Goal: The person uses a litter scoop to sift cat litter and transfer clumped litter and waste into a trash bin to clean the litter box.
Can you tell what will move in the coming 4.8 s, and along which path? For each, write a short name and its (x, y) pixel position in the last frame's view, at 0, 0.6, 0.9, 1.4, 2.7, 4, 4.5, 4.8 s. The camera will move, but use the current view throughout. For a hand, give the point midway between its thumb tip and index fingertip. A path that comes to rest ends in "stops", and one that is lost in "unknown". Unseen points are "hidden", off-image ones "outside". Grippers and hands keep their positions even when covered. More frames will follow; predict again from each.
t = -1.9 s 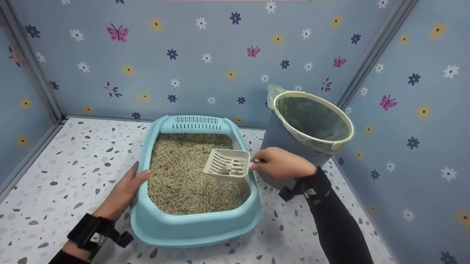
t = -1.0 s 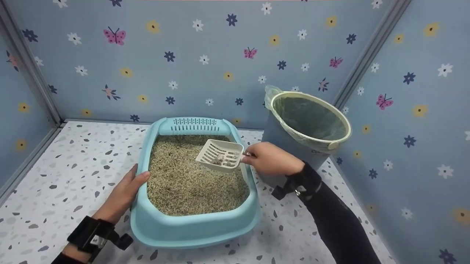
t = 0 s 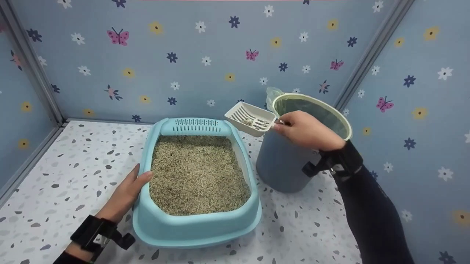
white slotted litter scoop: (251, 120) (291, 102) (304, 105) (303, 114) (301, 111) (213, 141) (217, 141) (218, 141)
right hand: (271, 129) (304, 116) (317, 117) (313, 125) (320, 112) (224, 146) (217, 162) (212, 163)

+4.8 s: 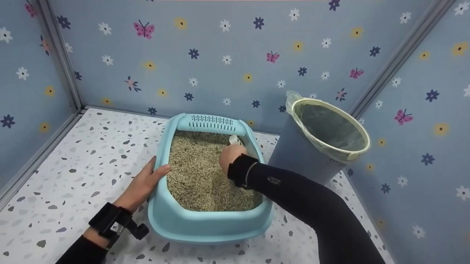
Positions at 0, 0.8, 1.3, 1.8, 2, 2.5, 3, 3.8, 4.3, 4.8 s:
white slotted litter scoop: (234, 140) (214, 139) (194, 139) (200, 150) (214, 143) (192, 137) (193, 154) (202, 140) (227, 154) (232, 149)
right hand: (226, 162) (208, 155) (202, 152) (215, 155) (221, 152) (195, 153) (208, 160) (216, 144) (239, 149) (239, 140)

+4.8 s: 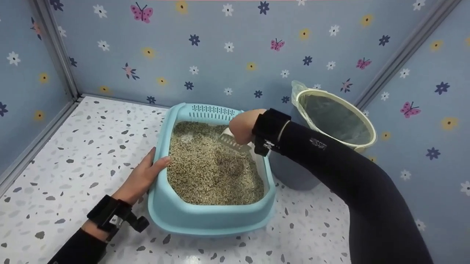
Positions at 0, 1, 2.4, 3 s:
white slotted litter scoop: (234, 142) (238, 144) (245, 161) (239, 171)
right hand: (241, 132) (232, 128) (238, 143) (244, 145)

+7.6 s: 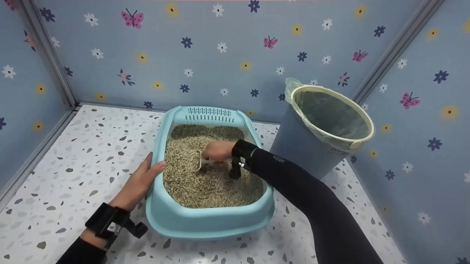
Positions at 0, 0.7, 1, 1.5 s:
white slotted litter scoop: hidden (184, 156) (190, 146) (210, 136)

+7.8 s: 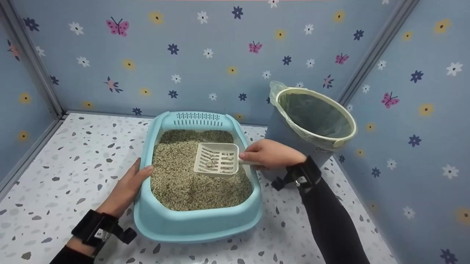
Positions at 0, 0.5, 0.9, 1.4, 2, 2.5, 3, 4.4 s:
white slotted litter scoop: (218, 159) (217, 149) (236, 125) (274, 99) (307, 93) (315, 102) (311, 105) (206, 147)
right hand: (241, 159) (243, 152) (257, 131) (290, 111) (316, 107) (322, 116) (323, 118) (221, 145)

